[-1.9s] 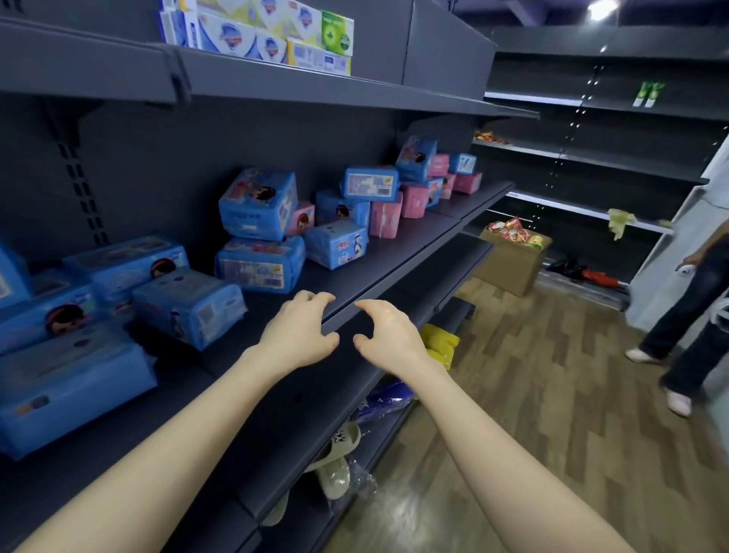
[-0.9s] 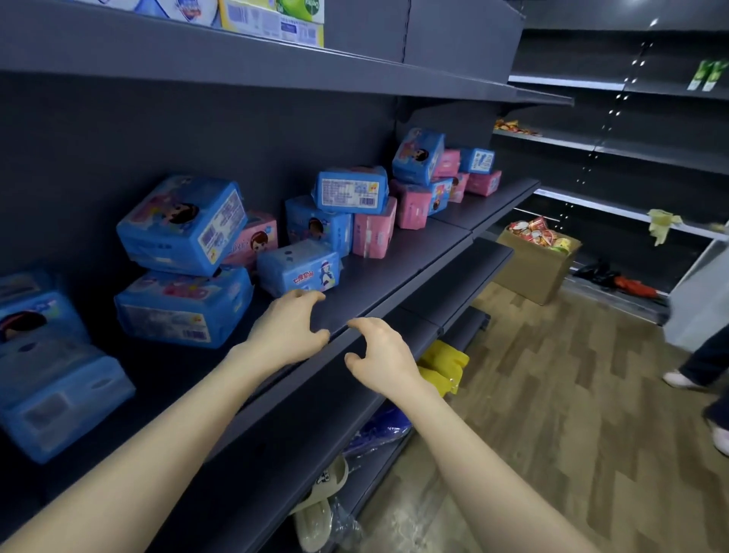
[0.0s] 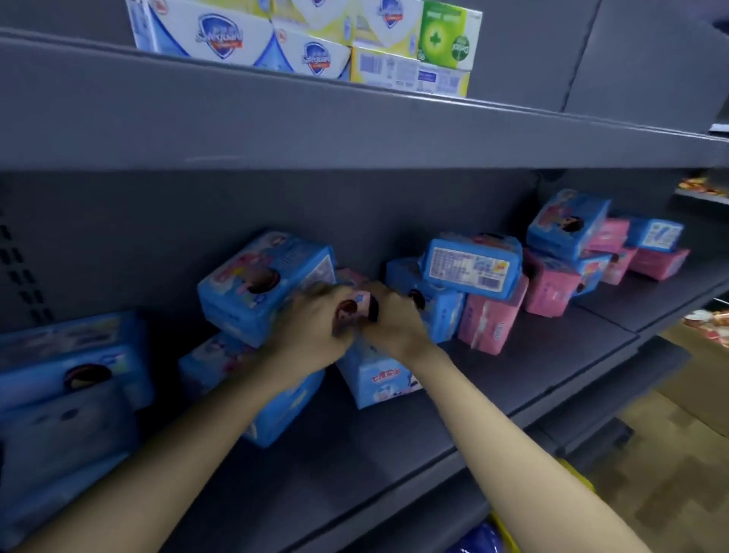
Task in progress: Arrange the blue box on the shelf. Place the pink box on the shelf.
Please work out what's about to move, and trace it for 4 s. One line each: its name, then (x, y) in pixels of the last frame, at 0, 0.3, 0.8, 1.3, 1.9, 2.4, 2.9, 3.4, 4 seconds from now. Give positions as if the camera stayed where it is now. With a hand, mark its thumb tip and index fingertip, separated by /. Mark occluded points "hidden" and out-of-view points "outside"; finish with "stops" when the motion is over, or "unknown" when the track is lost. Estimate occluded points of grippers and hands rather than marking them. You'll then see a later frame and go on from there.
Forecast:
blue pack with cartoon girl: (265, 285) (283, 282) (257, 281) (90, 350) (89, 362) stops
pink pack with cartoon girl: (354, 301) (354, 301) (354, 301) (354, 301) (354, 301) (341, 305) (331, 306) (344, 294) (365, 280)
left hand: (349, 323)/(351, 290) (286, 313)/(265, 256) (262, 313)/(215, 267) (100, 386)/(31, 326) (276, 339)/(277, 297) (319, 326)/(296, 275) (320, 322)/(294, 290) (334, 308)/(312, 273) (349, 292)/(315, 248)
right hand: (363, 318)/(357, 290) (318, 302)/(328, 246) (291, 295)/(297, 241) (154, 343)/(139, 280) (295, 313)/(281, 274) (360, 309)/(351, 273) (343, 310)/(337, 273) (351, 297)/(340, 268) (367, 279)/(360, 238)

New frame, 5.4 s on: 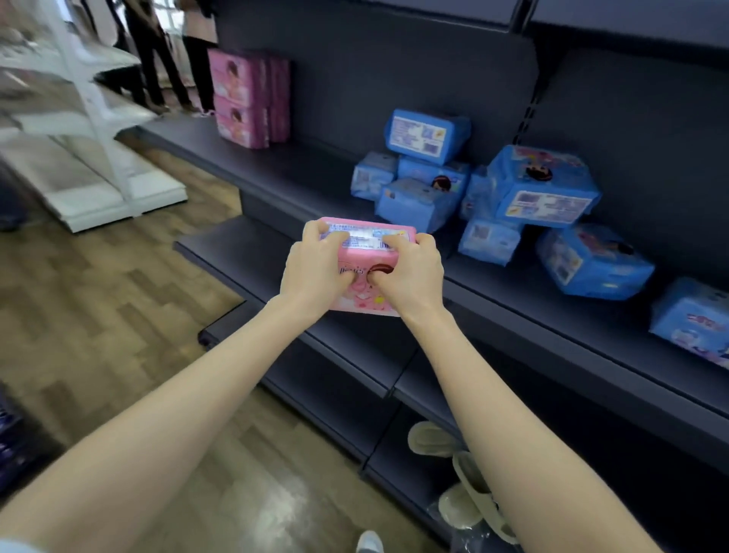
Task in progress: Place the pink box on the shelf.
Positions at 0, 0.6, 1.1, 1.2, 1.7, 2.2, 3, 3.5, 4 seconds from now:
pink pack with cartoon girl: (364, 266) (290, 232) (247, 210) (238, 206) (183, 165) (222, 136) (292, 134) (298, 128) (301, 126)
left hand: (350, 270)/(342, 235) (279, 239)/(264, 210) (237, 215)/(216, 187) (228, 211)/(206, 184) (172, 168)/(159, 141) (216, 136)/(213, 111) (287, 134)/(290, 116) (294, 130)/(300, 113) (296, 127)/(303, 110)
right hand: (375, 267)/(383, 234) (302, 235)/(302, 208) (256, 209)/(253, 184) (246, 206)/(244, 181) (191, 165)/(198, 143) (230, 136)/(244, 120) (299, 132)/(307, 123) (303, 129)/(313, 119) (306, 127)/(317, 116)

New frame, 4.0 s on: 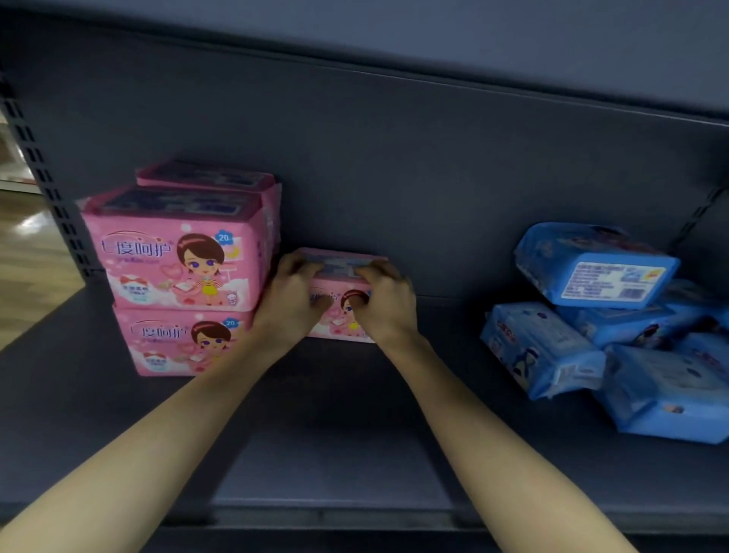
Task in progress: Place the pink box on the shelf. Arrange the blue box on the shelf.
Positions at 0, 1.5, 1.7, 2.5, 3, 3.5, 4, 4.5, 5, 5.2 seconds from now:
left hand: (326, 299)/(318, 260) (342, 293)/(342, 263) (374, 317)/(379, 284) (522, 364)/(528, 329) outside outside outside outside outside outside
right hand: (351, 295)/(353, 264) (358, 288)/(361, 259) (379, 293)/(379, 269) (551, 363)/(553, 329) outside outside outside outside outside outside

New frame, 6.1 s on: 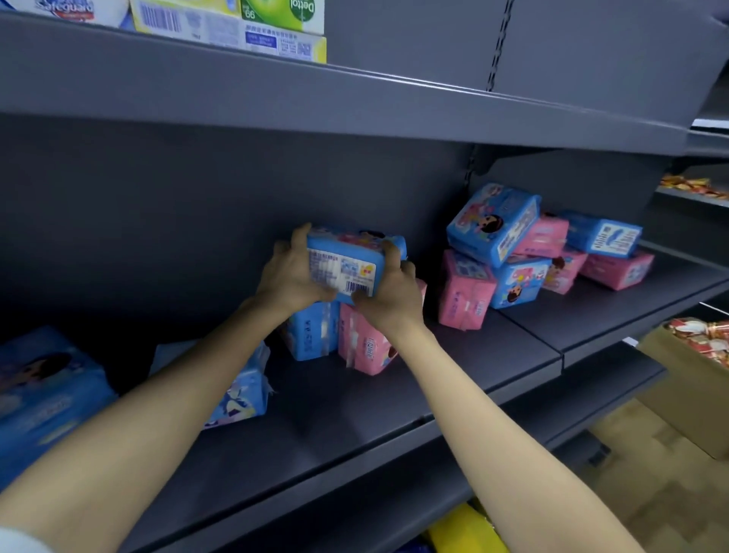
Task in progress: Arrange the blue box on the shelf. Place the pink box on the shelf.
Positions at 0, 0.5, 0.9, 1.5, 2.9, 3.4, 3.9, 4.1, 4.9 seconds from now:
blue pack with white label: (351, 263) (278, 260) (253, 281) (238, 284) stops
pink pack with cartoon girl: (376, 334) (376, 334) (376, 334) (393, 319) (415, 333) (407, 326) (406, 326) (406, 330) (312, 444)
left hand: (337, 295)/(308, 221) (264, 286)/(221, 225) (238, 300)/(204, 260) (385, 324)/(374, 282) (414, 359)/(400, 292) (386, 339)/(378, 285) (399, 341)/(382, 293) (401, 340)/(386, 292) (292, 494)/(265, 405)
right hand: (357, 292)/(381, 239) (311, 281)/(319, 230) (289, 295)/(286, 241) (418, 297)/(414, 279) (403, 328)/(432, 298) (422, 327)/(420, 299) (424, 325)/(419, 292) (422, 330)/(419, 297) (328, 477)/(353, 417)

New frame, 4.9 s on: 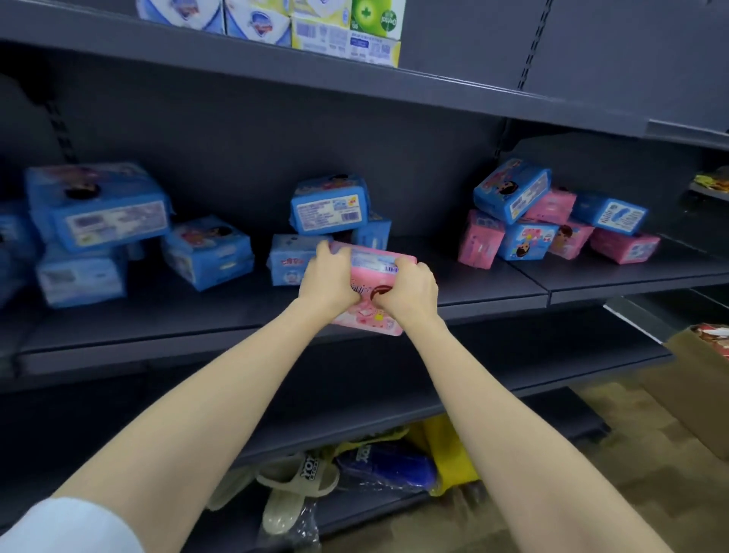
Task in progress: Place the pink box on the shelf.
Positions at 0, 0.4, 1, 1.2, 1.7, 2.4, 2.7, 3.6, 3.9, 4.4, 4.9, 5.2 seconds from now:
pink pack with cartoon girl: (368, 288) (258, 320) outside outside outside outside outside outside outside outside outside outside
left hand: (359, 297)/(348, 254) (243, 332)/(224, 296) outside outside outside outside outside outside outside outside outside outside
right hand: (379, 292)/(395, 270) (263, 325)/(282, 296) outside outside outside outside outside outside outside outside outside outside

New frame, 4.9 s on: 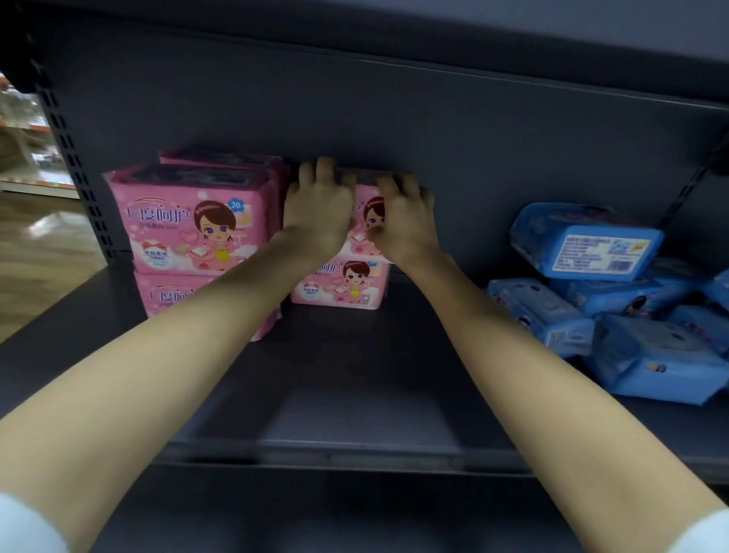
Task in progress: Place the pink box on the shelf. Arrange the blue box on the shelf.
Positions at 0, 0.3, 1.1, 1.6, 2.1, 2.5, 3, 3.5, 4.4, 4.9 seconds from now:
pink pack with cartoon girl: (355, 214) (351, 207) (355, 205) (341, 205) (341, 205) (341, 205) (341, 205) hidden hidden hidden
left hand: (349, 215)/(340, 172) (330, 200)/(326, 164) (325, 199)/(328, 159) (362, 274)/(371, 239) (427, 310)/(426, 278) (570, 354)/(565, 314) outside outside outside outside
right hand: (373, 224)/(377, 180) (361, 215)/(364, 170) (365, 212)/(374, 165) (401, 245)/(417, 211) (452, 318)/(465, 282) (592, 372)/(600, 332) outside outside outside outside

